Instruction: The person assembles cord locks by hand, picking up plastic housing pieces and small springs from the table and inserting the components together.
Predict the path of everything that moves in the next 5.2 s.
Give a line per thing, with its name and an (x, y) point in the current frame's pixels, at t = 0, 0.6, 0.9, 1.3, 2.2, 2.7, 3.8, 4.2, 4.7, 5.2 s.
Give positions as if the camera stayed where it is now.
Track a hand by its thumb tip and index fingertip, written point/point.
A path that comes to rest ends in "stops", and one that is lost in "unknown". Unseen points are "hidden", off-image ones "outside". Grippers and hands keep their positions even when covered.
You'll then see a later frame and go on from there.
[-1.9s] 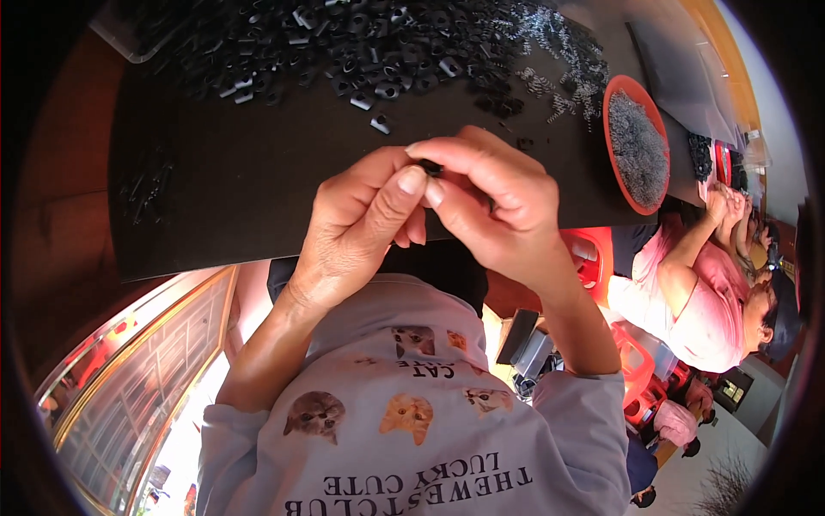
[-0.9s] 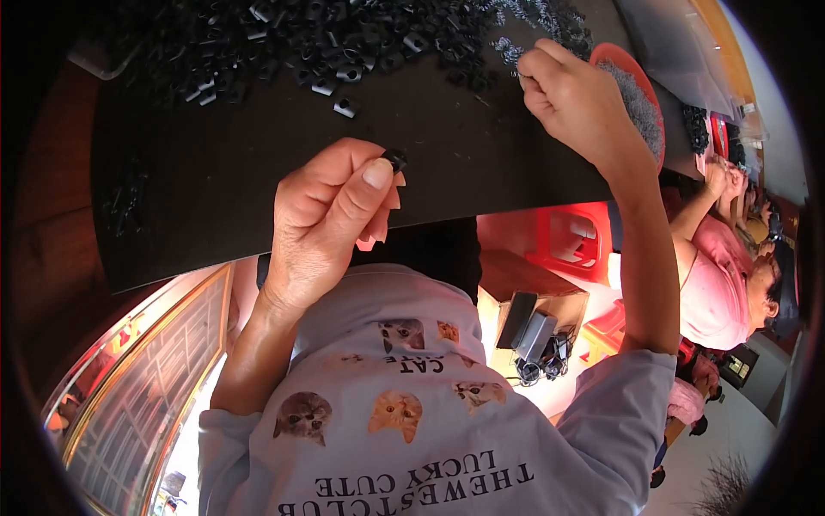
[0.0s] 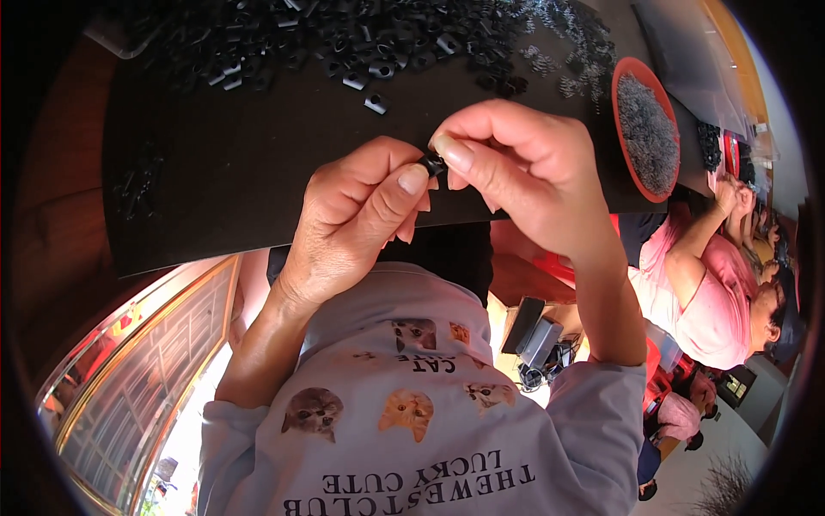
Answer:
black cord lock plunger: hidden hidden hidden (538, 81) (442, 162) hidden hidden hidden hidden hidden
left hand: (419, 168)/(430, 182) (415, 165)/(427, 178) (418, 167)/(430, 183) (414, 166)/(431, 178) (420, 173)/(433, 190) (427, 169)/(431, 185) (387, 147)/(423, 169) (395, 155)/(422, 169) (419, 168)/(434, 187) (431, 180)/(438, 196)
right hand: (446, 151)/(439, 148) (489, 144)/(482, 114) (532, 85)/(529, 72) (528, 85)/(537, 83) (457, 158)/(457, 159) (446, 161)/(445, 162) (441, 164)/(461, 149) unknown

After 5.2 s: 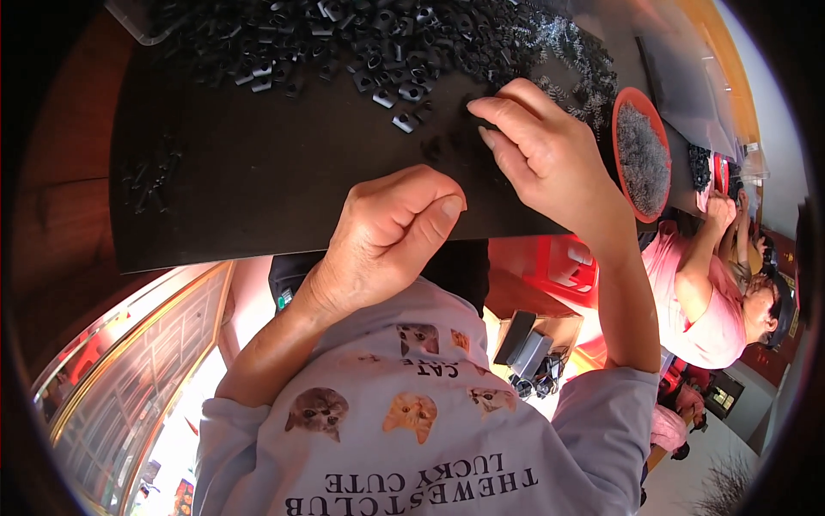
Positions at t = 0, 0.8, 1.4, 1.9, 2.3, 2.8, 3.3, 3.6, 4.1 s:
right hand: (497, 129)/(487, 109) (479, 192)/(462, 166) (510, 126)/(502, 98) (559, 111)/(552, 84) (568, 112)/(559, 87) (559, 97)/(552, 77) (550, 101)/(543, 77) (577, 99)/(581, 92) (574, 96)/(566, 81)

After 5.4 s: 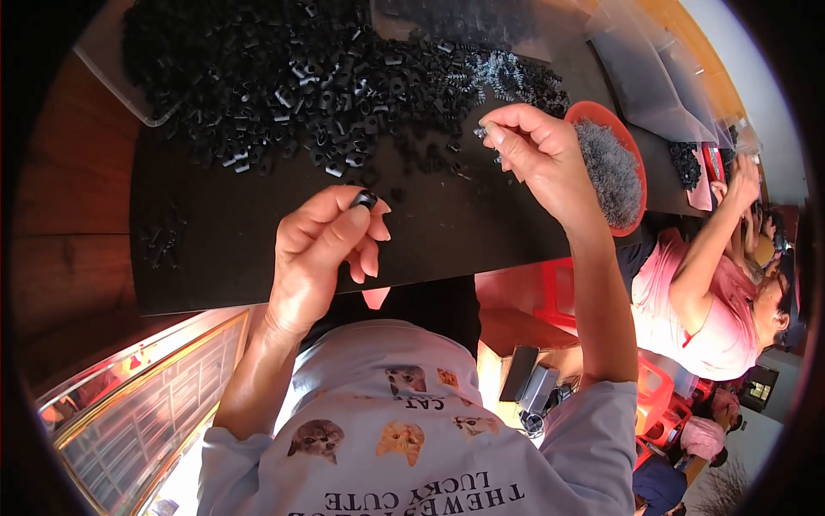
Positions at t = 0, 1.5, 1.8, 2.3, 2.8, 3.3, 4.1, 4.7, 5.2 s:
tangle of small metal springs: (485, 134) (402, 124) (412, 124) (417, 132) hidden hidden hidden hidden hidden
tangle of small metal springs: hidden hidden hidden hidden hidden (510, 150) (473, 131) (441, 143) (443, 142)
left hand: (357, 208)/(378, 208) (397, 108)/(405, 131) (403, 109)/(408, 132) (412, 110)/(415, 130) (402, 112)/(401, 126) (390, 119)/(398, 134) (472, 133)/(465, 160) (434, 133)/(435, 156) (436, 131)/(441, 155)
right hand: (490, 130)/(485, 128) (421, 111)/(424, 132) (426, 102)/(433, 120) (423, 109)/(433, 132) (462, 123)/(461, 119) (529, 151)/(526, 141) (483, 140)/(482, 130) (441, 117)/(446, 150) (443, 125)/(451, 156)

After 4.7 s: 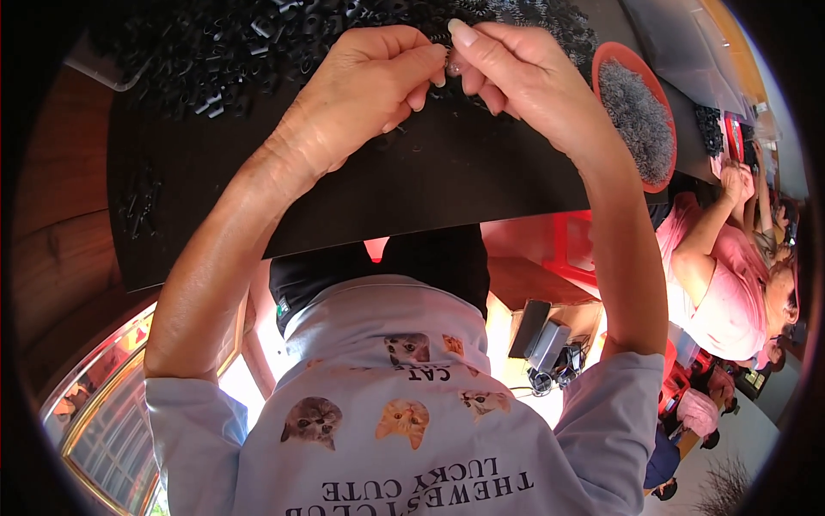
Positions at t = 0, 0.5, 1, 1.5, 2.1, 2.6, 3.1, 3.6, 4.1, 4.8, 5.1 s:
tangle of small metal springs: (451, 64) (454, 62) (464, 82) (458, 70) (455, 68) hidden hidden hidden hidden hidden hidden
tangle of small metal springs: hidden hidden hidden hidden hidden (548, 82) (549, 84) (528, 91) (496, 79) (445, 73) (438, 66)
left hand: (442, 51)/(444, 80) (445, 49)/(451, 78) (455, 63)/(456, 91) (449, 57)/(448, 81) (448, 64)/(447, 76) (432, 53)/(444, 61) (429, 66)/(444, 82) (437, 84)/(452, 101) (459, 74)/(463, 96) (434, 55)/(443, 76) (426, 53)/(436, 73)
right hand: (451, 33)/(457, 75) (453, 41)/(464, 81) (455, 46)/(462, 86) (476, 75)/(470, 70) (456, 49)/(468, 81) (577, 83)/(576, 78) (565, 86)/(558, 75) (555, 98)/(542, 79) (517, 88)/(520, 71) (442, 39)/(449, 83) (442, 39)/(447, 78)

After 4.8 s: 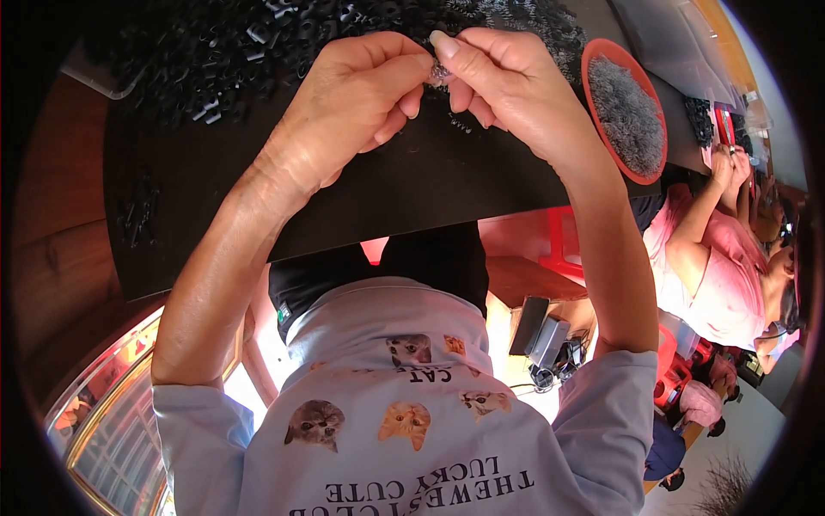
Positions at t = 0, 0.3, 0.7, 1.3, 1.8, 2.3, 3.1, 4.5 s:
black cord lock housing: hidden hidden hidden hidden hidden hidden (351, 180) (335, 210)
tangle of small metal springs: (438, 75) (432, 68) (428, 66) (427, 58) hidden hidden hidden hidden
left hand: (428, 58)/(437, 77) (419, 56)/(430, 74) (419, 58)/(428, 74) (417, 60)/(423, 70) (409, 57)/(422, 61) (329, 42)/(372, 42) (310, 157)/(379, 133) (311, 201)/(344, 220)
right hand: (435, 41)/(442, 85) (435, 41)/(440, 79) (439, 52)/(440, 78) (441, 51)/(447, 73) (540, 163)/(559, 148) (427, 214)/(447, 177) (380, 188)/(383, 181) (478, 138)/(483, 134)

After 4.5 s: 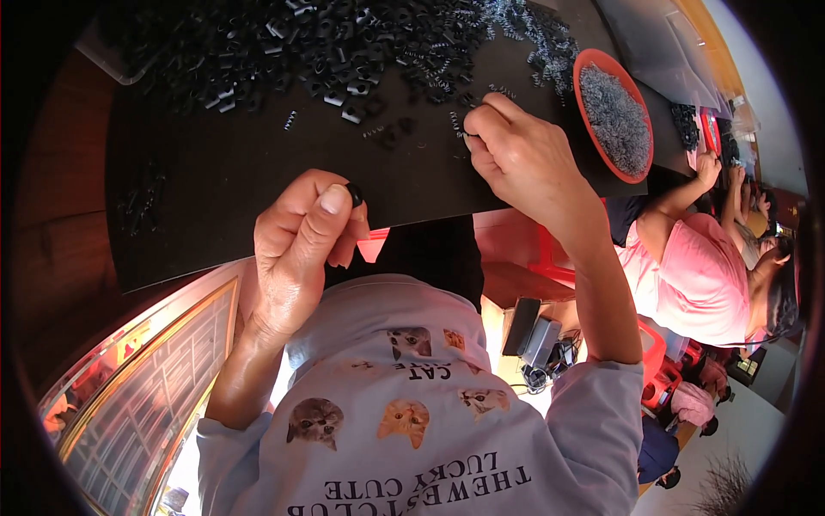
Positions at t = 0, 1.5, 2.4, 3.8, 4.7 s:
black cord lock housing: (352, 193) (362, 170) (377, 174) (365, 184) (351, 181)
left hand: (332, 181)/(358, 205) (350, 166)/(378, 180) (360, 172)/(385, 189) (351, 183)/(373, 195) (335, 174)/(357, 185)
right hand: (478, 137)/(483, 133) (386, 198)/(372, 163) (434, 137)/(422, 112) (419, 128)/(420, 114) (389, 141)/(382, 125)

